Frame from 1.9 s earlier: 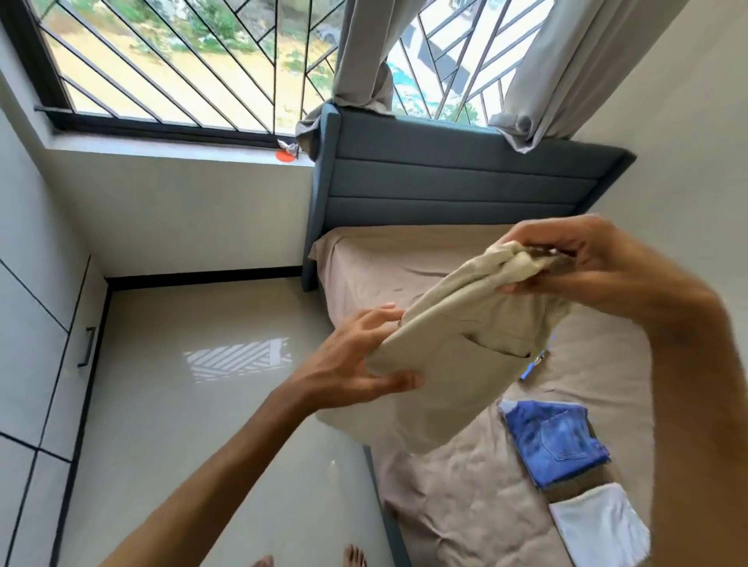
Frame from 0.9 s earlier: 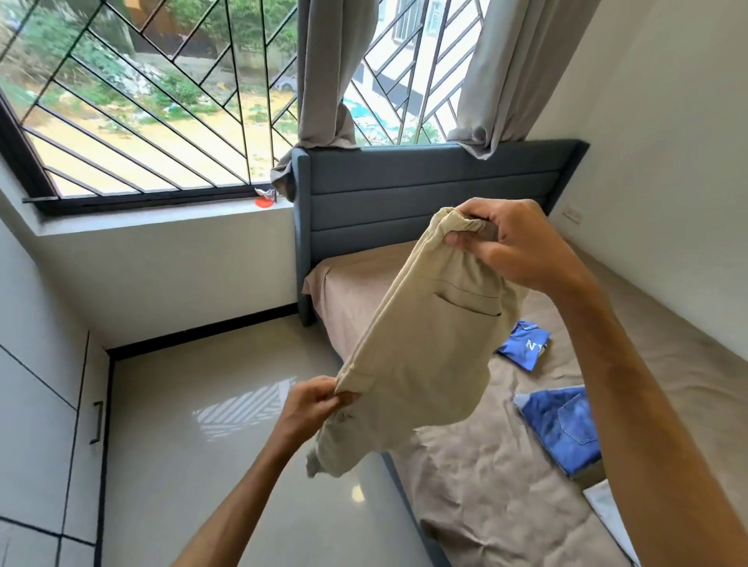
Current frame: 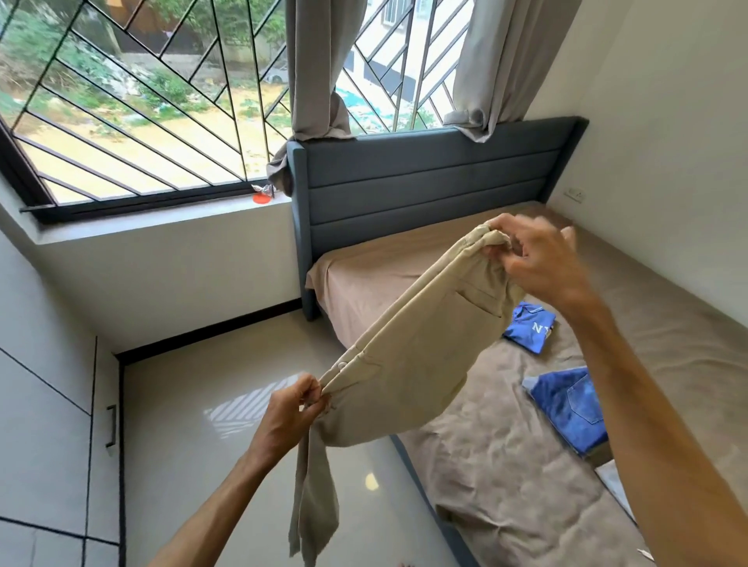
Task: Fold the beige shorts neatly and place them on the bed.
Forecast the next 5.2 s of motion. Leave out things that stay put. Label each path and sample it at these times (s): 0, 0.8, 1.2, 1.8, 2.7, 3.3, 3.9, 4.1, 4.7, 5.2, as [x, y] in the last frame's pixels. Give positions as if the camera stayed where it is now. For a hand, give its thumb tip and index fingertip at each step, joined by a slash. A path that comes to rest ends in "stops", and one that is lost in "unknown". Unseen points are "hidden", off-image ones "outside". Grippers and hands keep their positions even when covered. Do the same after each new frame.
beige trousers: [409, 357] [479, 299] [499, 231] [473, 394] [488, 389] [450, 342] [457, 354] [459, 366] [463, 376] [496, 382]
left hand: [322, 398]/[313, 400] [408, 328]/[414, 320] [429, 243]/[430, 244] [447, 408]/[461, 413] [396, 313]/[385, 310] [400, 307]/[400, 312] [397, 303]/[394, 309] [388, 311]/[385, 312] [402, 306]/[393, 312] [466, 359]/[463, 353]
right hand: [494, 249]/[486, 232] [562, 256]/[556, 245] [592, 219]/[577, 227] [567, 512]/[575, 520] [447, 374]/[447, 367] [400, 309]/[406, 309] [388, 320]/[392, 317] [387, 321]/[390, 320] [415, 361]/[433, 359] [480, 363]/[465, 360]

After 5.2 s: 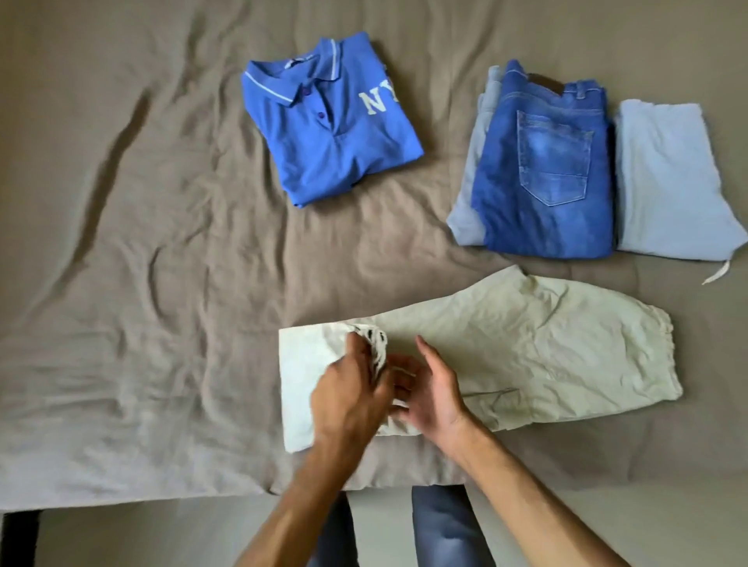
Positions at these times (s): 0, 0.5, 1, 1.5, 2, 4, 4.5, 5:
beige trousers: [479, 357] [493, 348] [487, 351] [487, 353] [477, 352] [571, 339] [542, 344] [517, 348]
left hand: [386, 368]/[366, 356] [323, 374]/[289, 378] [296, 367]/[308, 377] [314, 372]/[315, 381] [329, 363]/[326, 379] [562, 331]/[550, 333] unknown
right hand: [411, 337]/[383, 362] [432, 366]/[432, 365] [432, 351]/[442, 354] [444, 358]/[451, 366] [441, 360]/[448, 353] [502, 357]/[492, 346] unknown

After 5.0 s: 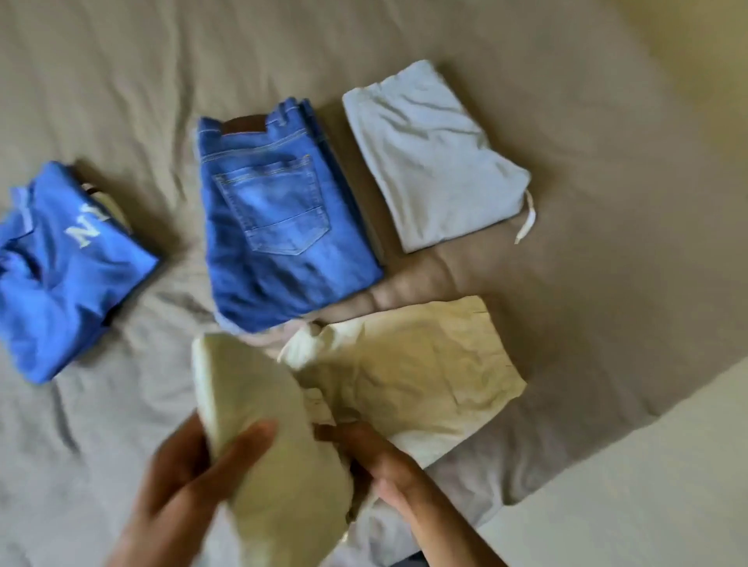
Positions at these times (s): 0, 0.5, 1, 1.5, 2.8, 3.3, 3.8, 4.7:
beige trousers: [247, 476] [244, 476] [248, 472] [276, 452] [433, 393] [425, 393] [419, 394] [395, 393]

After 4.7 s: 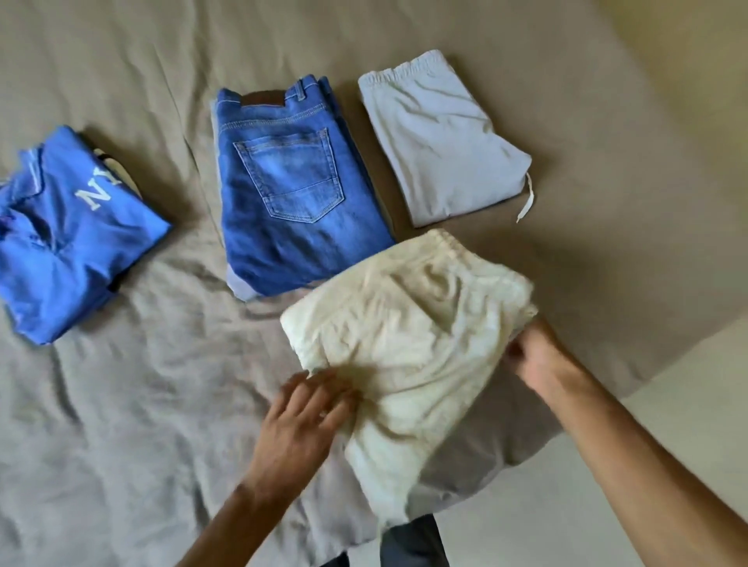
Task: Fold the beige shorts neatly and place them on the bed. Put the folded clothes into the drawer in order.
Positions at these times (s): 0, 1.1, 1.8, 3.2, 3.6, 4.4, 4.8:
beige trousers: [403, 345] [401, 360] [346, 217] [441, 173] [425, 144] stops
left hand: [329, 413]/[349, 404] [367, 367]/[327, 336] [278, 197]/[270, 184] [416, 198]/[385, 184] [491, 292]/[482, 247] outside outside
right hand: [503, 309]/[489, 305] [426, 391]/[432, 369] [382, 132]/[388, 111] [467, 210]/[479, 168] [512, 311]/[544, 277] outside outside

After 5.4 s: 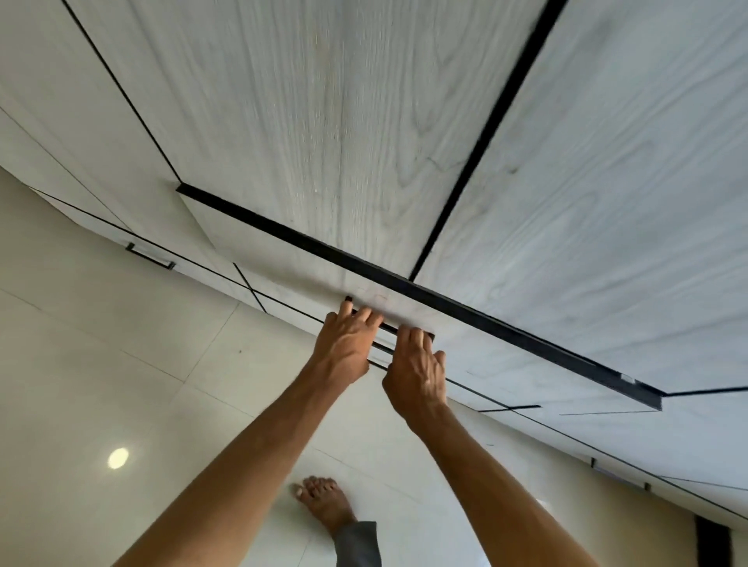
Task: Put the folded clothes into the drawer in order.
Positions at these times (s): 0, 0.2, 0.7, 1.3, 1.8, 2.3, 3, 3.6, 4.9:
wide wardrobe drawer with black handle: [392, 306] [387, 322] [351, 457] [358, 526] hidden hidden hidden hidden [336, 440]
left hand: [358, 351]/[379, 311] [338, 391]/[360, 350] outside/[269, 537] outside unknown
right hand: [404, 372]/[400, 342] [384, 429]/[383, 386] outside/[308, 565] outside outside unknown

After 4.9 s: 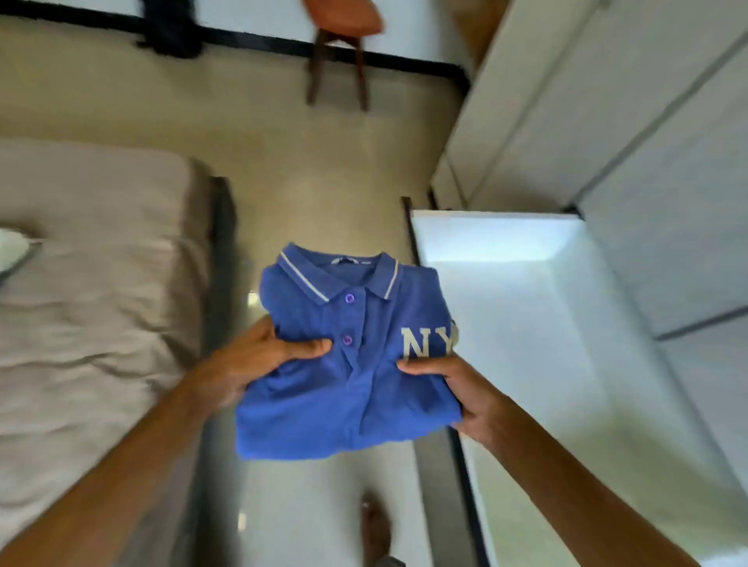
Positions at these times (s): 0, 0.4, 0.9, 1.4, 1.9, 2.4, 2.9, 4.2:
folded shirt stack with blue NY polo: [348, 357] [573, 364] [598, 438] [588, 456] [606, 439] hidden hidden hidden
left hand: [334, 347]/[327, 315] [562, 351]/[550, 333] [584, 416]/[573, 397] [570, 422]/[564, 402] [499, 352]/[512, 338] [89, 359]/[82, 330] outside outside
right hand: [399, 370]/[385, 353] [582, 399]/[567, 391] [601, 473]/[583, 474] [571, 494]/[569, 500] [535, 408]/[535, 397] [191, 360]/[187, 353] outside [39, 424]/[60, 443]

